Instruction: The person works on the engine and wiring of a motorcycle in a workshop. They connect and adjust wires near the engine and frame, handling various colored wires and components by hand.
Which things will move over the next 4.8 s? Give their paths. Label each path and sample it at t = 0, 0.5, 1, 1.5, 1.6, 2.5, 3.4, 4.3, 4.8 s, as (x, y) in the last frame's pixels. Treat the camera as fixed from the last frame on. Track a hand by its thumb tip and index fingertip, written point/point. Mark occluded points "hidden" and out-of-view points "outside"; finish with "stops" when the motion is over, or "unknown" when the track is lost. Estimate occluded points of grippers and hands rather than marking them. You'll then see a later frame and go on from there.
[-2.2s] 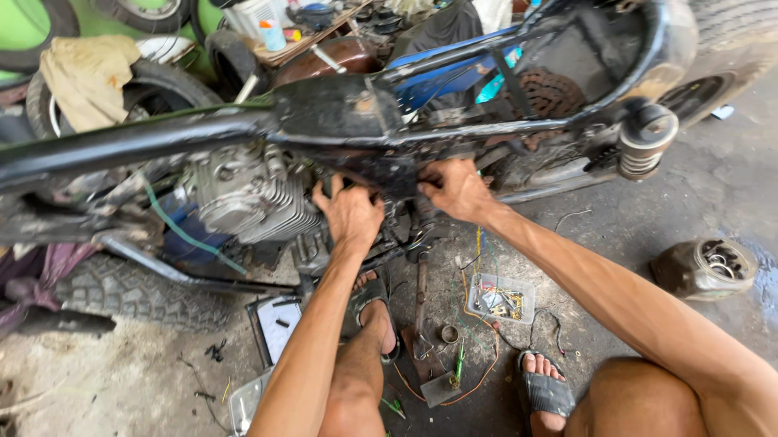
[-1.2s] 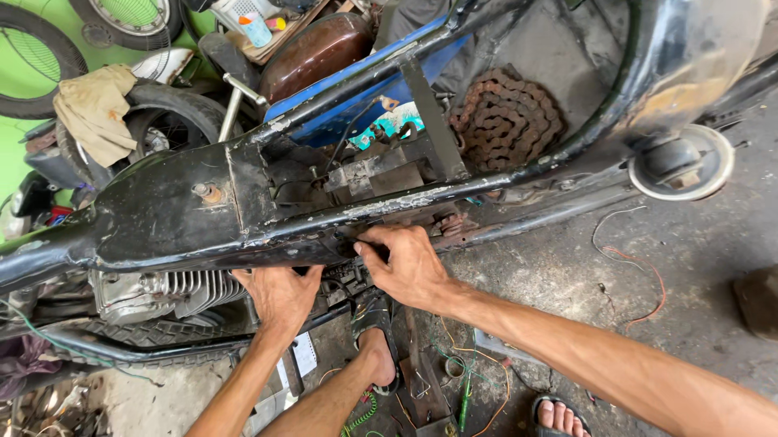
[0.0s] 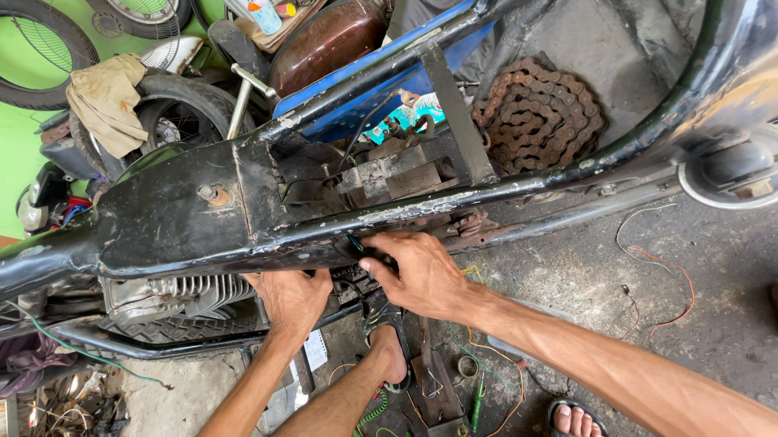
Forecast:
bundle of colored wires with black sleeve: (371, 252) (379, 252) (459, 261) (436, 320) (448, 267) (448, 269) (461, 275) (430, 299) (416, 311)
left hand: (319, 254)/(312, 267) (317, 256)/(310, 257) (316, 258)/(310, 258) (317, 254)/(309, 264) (317, 253)/(311, 265) (317, 257)/(313, 270) (318, 256)/(313, 269) (299, 256)/(301, 251) (305, 267)/(289, 244)
right hand: (367, 259)/(359, 245) (369, 249)/(360, 243) (363, 244)/(360, 246) (361, 240)/(362, 239) (361, 240)/(360, 241) (364, 241)/(366, 239) (365, 248)/(348, 245) (371, 248)/(366, 237) (381, 241)/(390, 236)

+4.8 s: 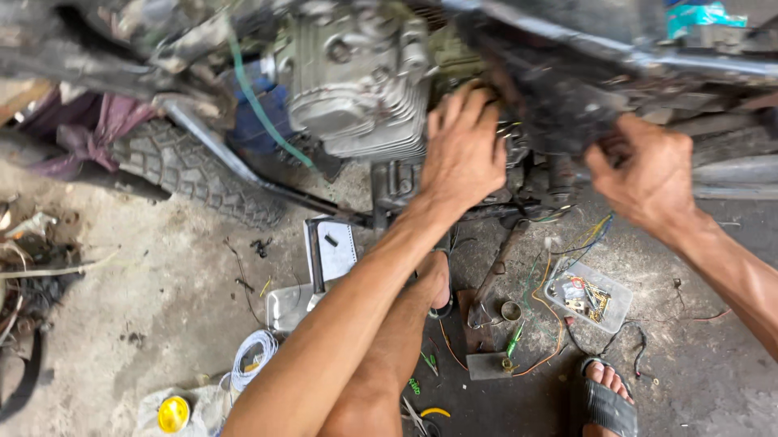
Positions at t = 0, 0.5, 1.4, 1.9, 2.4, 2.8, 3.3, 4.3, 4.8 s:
bundle of colored wires with black sleeve: (598, 228) (602, 222) (598, 224) (611, 217) (630, 228) (645, 239) (633, 151) (667, 192) (669, 189)
left hand: (504, 143)/(497, 111) (489, 159)/(492, 117) (520, 186)/(512, 151) (529, 130)/(517, 104) (523, 118)/(525, 106) (492, 64)/(538, 91) (488, 88)/(519, 110) (525, 84)/(560, 126) (525, 85)/(561, 119)
right hand: (596, 145)/(603, 143) (601, 146)/(615, 148) (592, 148)/(623, 160) (591, 143)/(587, 137) (598, 143)/(587, 130) (594, 143)/(585, 128) (617, 146)/(605, 130) (589, 132)/(585, 147) (599, 136)/(588, 131)

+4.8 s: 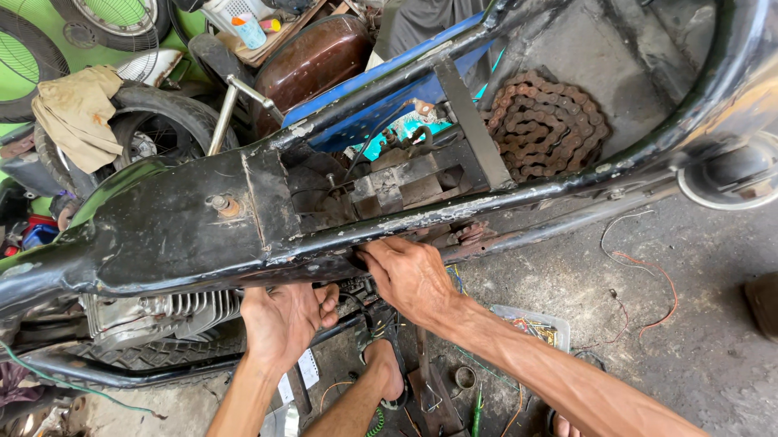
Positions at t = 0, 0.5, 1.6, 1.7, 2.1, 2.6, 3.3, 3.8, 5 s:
bundle of colored wires with black sleeve: (453, 276) (455, 278) (386, 264) (384, 263) (423, 275) (470, 290) (472, 276) (468, 274) (396, 266)
left hand: (264, 258)/(325, 258) (265, 259)/(329, 261) (260, 259)/(324, 259) (262, 254)/(330, 258) (278, 268)/(319, 256) (324, 288)/(324, 269) (307, 292)/(306, 275) (333, 283)/(343, 273) (335, 288)/(313, 279)
right hand: (369, 256)/(363, 251) (373, 253)/(370, 247) (367, 257)/(373, 261) (368, 257)/(376, 262) (367, 259)/(379, 263) (379, 262)/(378, 261) (382, 258)/(369, 255) (389, 266)/(375, 259) (379, 274)/(399, 277)

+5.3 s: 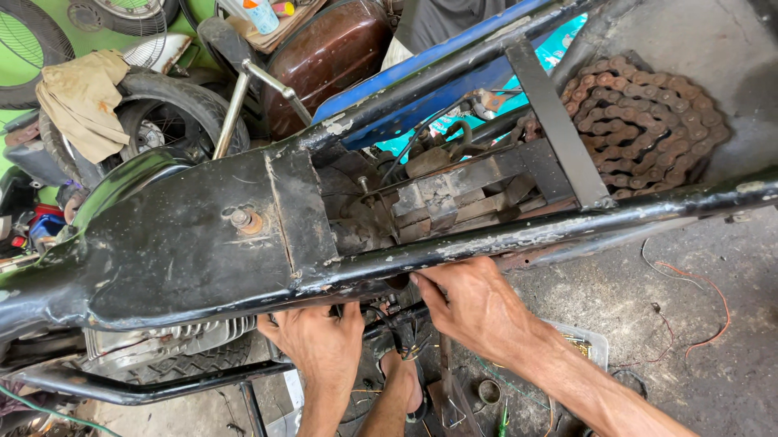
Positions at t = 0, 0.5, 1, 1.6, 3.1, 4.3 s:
bundle of colored wires with black sleeve: (435, 289) hidden hidden hidden hidden (476, 355)
right hand: (419, 280)/(433, 297) (411, 283)/(411, 286) (414, 274)/(425, 293) (416, 284)/(416, 280) (432, 294)/(429, 298) (436, 259)/(457, 270)

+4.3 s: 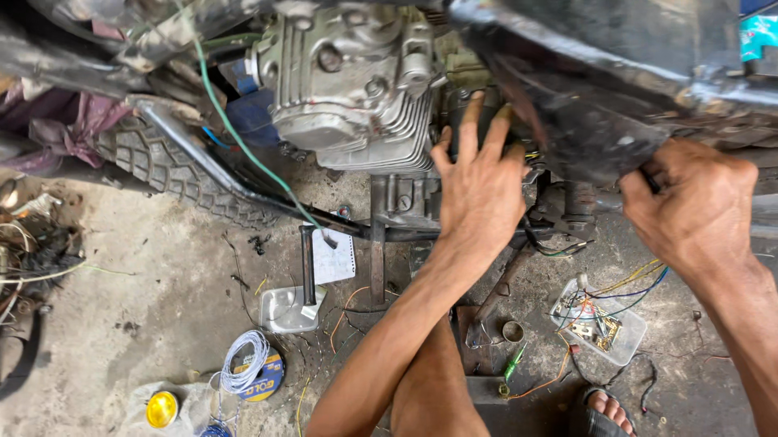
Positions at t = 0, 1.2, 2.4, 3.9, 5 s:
bundle of colored wires with black sleeve: (635, 277) (645, 210) (744, 242) (756, 238) (675, 182)
left hand: (516, 187)/(518, 163) (523, 179)/(536, 161) (526, 175)/(524, 179) (525, 169)/(519, 173) (546, 165)/(527, 136)
right hand: (637, 170)/(662, 188) (627, 181)/(629, 171) (663, 170)/(651, 179) (647, 176)/(652, 187) (650, 170)/(647, 175)

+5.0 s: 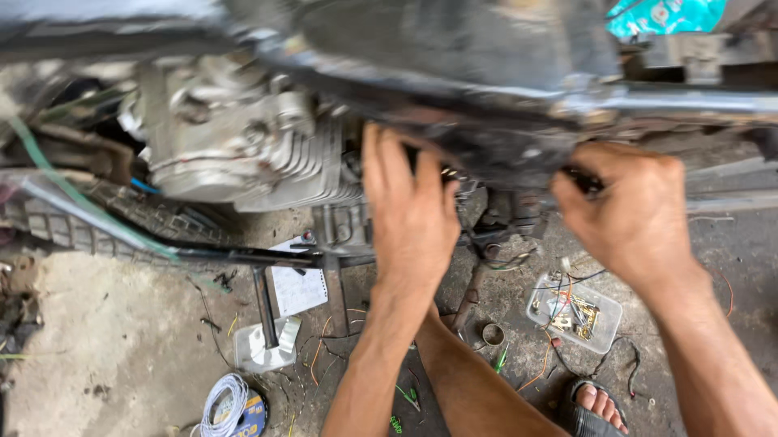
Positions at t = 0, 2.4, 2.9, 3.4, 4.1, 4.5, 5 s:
bundle of colored wires with black sleeve: (588, 185) hidden hidden hidden (593, 273) (571, 269) (579, 271)
left hand: (458, 184)/(430, 158) (477, 221)/(413, 164) (468, 218)/(418, 159) (457, 222)/(413, 164) (442, 226)/(407, 172) (442, 227)/(407, 172) (434, 233)/(407, 176)

